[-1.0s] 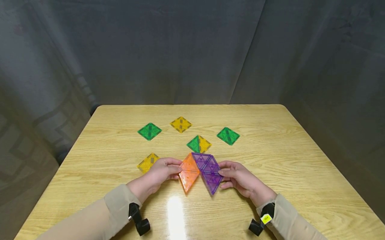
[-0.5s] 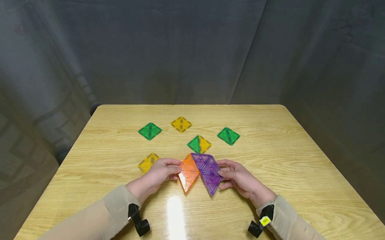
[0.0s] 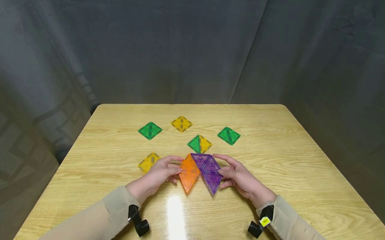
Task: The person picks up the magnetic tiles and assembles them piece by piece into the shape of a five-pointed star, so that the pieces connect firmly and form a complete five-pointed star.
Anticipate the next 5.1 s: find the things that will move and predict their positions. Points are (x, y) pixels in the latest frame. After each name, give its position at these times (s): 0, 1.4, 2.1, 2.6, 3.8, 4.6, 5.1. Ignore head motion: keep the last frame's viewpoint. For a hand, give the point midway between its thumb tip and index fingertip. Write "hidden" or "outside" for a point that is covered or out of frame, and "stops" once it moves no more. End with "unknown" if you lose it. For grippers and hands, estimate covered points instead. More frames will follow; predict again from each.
right hand: (218, 165) (217, 172) (218, 171) (217, 170) (218, 172) (216, 175) (215, 176)

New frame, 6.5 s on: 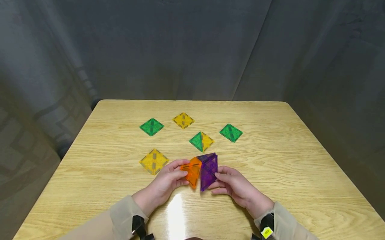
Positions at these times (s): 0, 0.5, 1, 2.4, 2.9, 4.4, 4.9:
left hand: (190, 169) (191, 171) (192, 172) (190, 176) (190, 176) (163, 152) (135, 152)
right hand: (215, 176) (217, 178) (218, 178) (220, 166) (220, 166) (220, 152) (181, 149)

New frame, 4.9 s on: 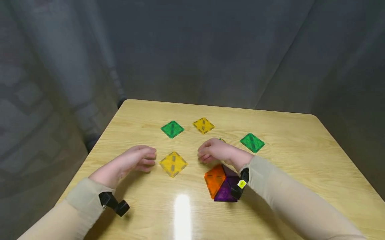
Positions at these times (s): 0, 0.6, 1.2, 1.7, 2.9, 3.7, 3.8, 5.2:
left hand: (156, 153) (159, 153) (162, 154) (166, 158) (162, 157) (158, 158) stops
right hand: (201, 153) (190, 160) (191, 158) (190, 157) (194, 155) (194, 157) (194, 157) (187, 157)

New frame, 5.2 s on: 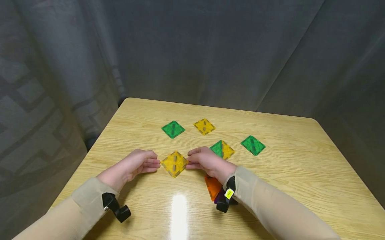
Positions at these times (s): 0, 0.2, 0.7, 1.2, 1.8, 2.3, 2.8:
yellow diamond tile pair: (174, 164) (174, 165) (174, 163) (176, 161) (186, 161) (199, 157) (212, 156)
left hand: (158, 160) (158, 160) (159, 161) (164, 159) (174, 159) (188, 156) (201, 152)
right hand: (188, 158) (185, 159) (186, 158) (187, 155) (196, 155) (211, 154) (224, 155)

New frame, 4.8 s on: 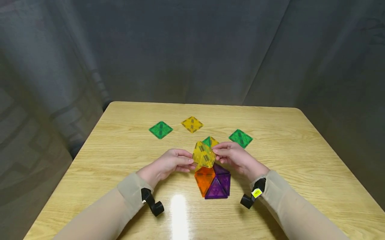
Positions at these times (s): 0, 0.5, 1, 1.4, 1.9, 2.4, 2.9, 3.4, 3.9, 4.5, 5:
yellow diamond tile pair: (204, 155) (202, 161) (203, 163) (202, 164) (202, 164) stops
left hand: (196, 162) (196, 171) (196, 172) (196, 172) (195, 172) (194, 174) (194, 173) (195, 173) (194, 177) (196, 179) (195, 180)
right hand: (214, 152) (207, 156) (206, 157) stops

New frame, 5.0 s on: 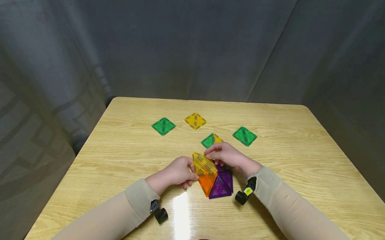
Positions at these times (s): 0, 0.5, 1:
left hand: (198, 178) (194, 174) (193, 136)
right hand: (208, 156) (213, 150) (231, 137)

